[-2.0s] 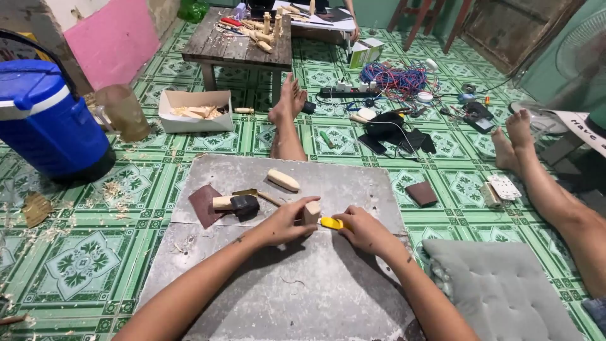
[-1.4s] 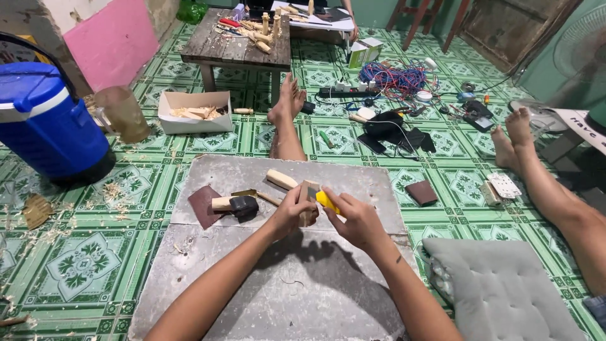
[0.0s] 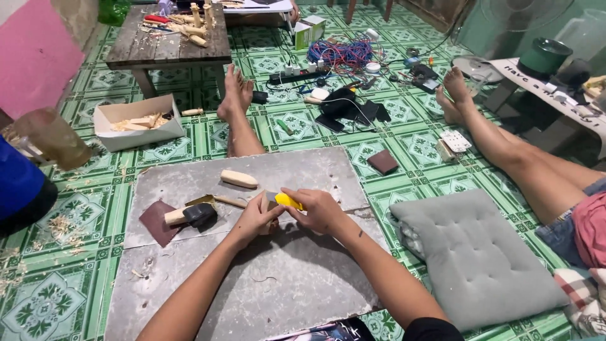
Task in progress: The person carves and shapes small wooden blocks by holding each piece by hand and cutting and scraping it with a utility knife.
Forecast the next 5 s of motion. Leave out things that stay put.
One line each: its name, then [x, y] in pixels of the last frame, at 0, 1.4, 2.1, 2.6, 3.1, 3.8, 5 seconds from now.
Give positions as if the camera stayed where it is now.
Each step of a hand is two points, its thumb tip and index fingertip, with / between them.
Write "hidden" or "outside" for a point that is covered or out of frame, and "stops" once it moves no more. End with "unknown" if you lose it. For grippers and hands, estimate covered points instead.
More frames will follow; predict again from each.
left hand: [287, 209]/[281, 203] [288, 207]/[278, 203] [289, 205]/[276, 203] [286, 197]/[270, 203] [287, 204]/[271, 199] [285, 205]/[273, 202] [282, 196]/[269, 198]
right hand: [288, 208]/[281, 189] [292, 212]/[283, 194] [292, 211]/[284, 191] [291, 201]/[289, 182] [287, 208]/[280, 190] [287, 209]/[278, 192] [292, 199]/[292, 183]

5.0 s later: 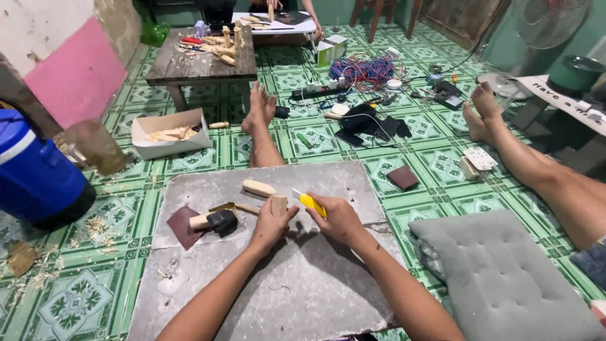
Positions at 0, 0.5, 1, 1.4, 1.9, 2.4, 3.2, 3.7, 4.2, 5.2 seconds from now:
small wooden block: [278, 207] [279, 207] [283, 211] [301, 216] [355, 251] [345, 269] [281, 212] [284, 220] stops
yellow utility knife: [312, 204] [311, 206] [311, 201] [303, 195] [237, 262] [223, 245] [330, 196] [316, 253] [299, 322] [394, 183]
left hand: [300, 207]/[287, 208] [297, 208]/[286, 209] [299, 211]/[290, 209] [307, 221]/[309, 214] [347, 241]/[352, 239] [342, 257]/[340, 255] [298, 216]/[292, 194] [299, 230]/[298, 213] stops
right hand: [310, 210]/[310, 195] [310, 210]/[308, 198] [311, 205]/[306, 196] [308, 217]/[310, 210] [295, 226]/[290, 217] [275, 238]/[261, 232] [314, 201]/[329, 206] outside [296, 333]/[295, 304] [422, 175]/[390, 182]

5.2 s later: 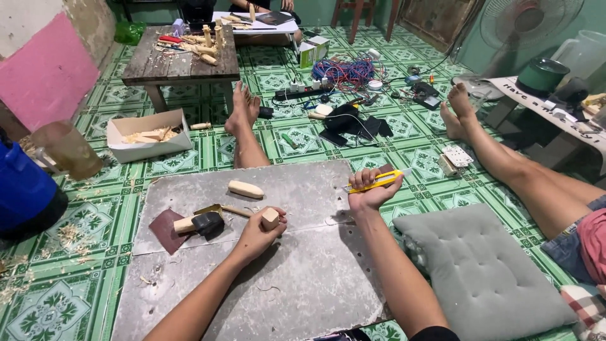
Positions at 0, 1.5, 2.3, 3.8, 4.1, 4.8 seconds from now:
yellow utility knife: [379, 181] [302, 203] [306, 198] [299, 198] [299, 197] [305, 188]
right hand: [405, 173]/[375, 180] [313, 210]/[298, 206] [321, 213]/[303, 189] [318, 213]/[298, 188] [319, 213]/[300, 188] [313, 198]/[301, 189]

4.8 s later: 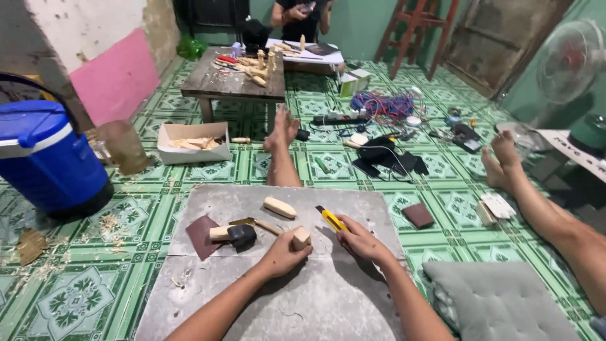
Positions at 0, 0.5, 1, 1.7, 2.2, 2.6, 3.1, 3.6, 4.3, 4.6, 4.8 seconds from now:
yellow utility knife: [334, 222] [331, 225] [332, 227] [333, 221] [331, 221] [332, 216] [378, 156] [317, 236] [317, 242] stops
right hand: [342, 232]/[330, 221] [341, 236]/[329, 221] [342, 238]/[331, 223] [347, 240]/[335, 211] [345, 239]/[334, 209] [345, 234]/[332, 207] [372, 182]/[372, 146] [323, 246]/[317, 232] [323, 251]/[323, 240] stops

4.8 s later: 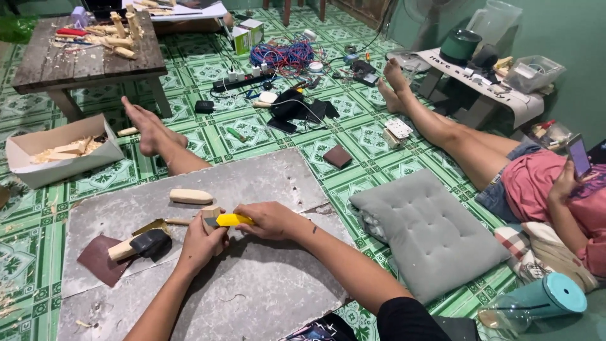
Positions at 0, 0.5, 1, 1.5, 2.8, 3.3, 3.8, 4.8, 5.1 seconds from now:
yellow utility knife: [232, 220] [233, 220] [230, 219] [227, 216] [232, 203] [226, 222] [232, 209] [233, 207] [225, 221]
left hand: [224, 229]/[224, 213] [224, 231]/[224, 216] [233, 224]/[219, 214] [232, 220]/[217, 221] [222, 216]/[208, 222] [231, 224]/[218, 218] [226, 219]/[211, 218] [224, 218]/[211, 222] [228, 224]/[215, 217]
right hand: [240, 226]/[239, 215] [239, 225]/[239, 215] [236, 226]/[233, 214] [233, 223]/[225, 208] [234, 212]/[230, 193] [233, 227]/[224, 213] [235, 217]/[229, 199] [235, 213]/[229, 195] [230, 227]/[219, 211]

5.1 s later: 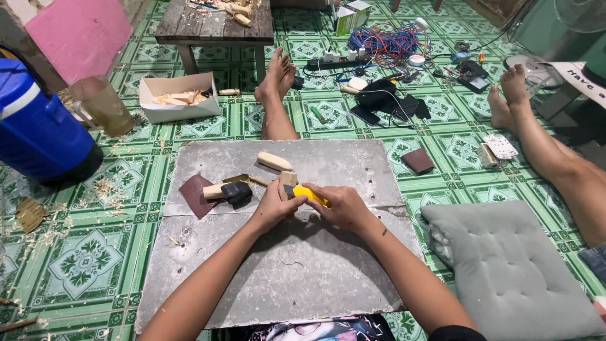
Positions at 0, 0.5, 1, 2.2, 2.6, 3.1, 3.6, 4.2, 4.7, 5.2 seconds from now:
left hand: [307, 198]/[296, 188] [309, 185]/[294, 184] [310, 200]/[299, 185] [309, 197]/[299, 186] [309, 187]/[297, 184] [308, 193]/[297, 187] [311, 186]/[298, 185] [311, 196]/[298, 188] stops

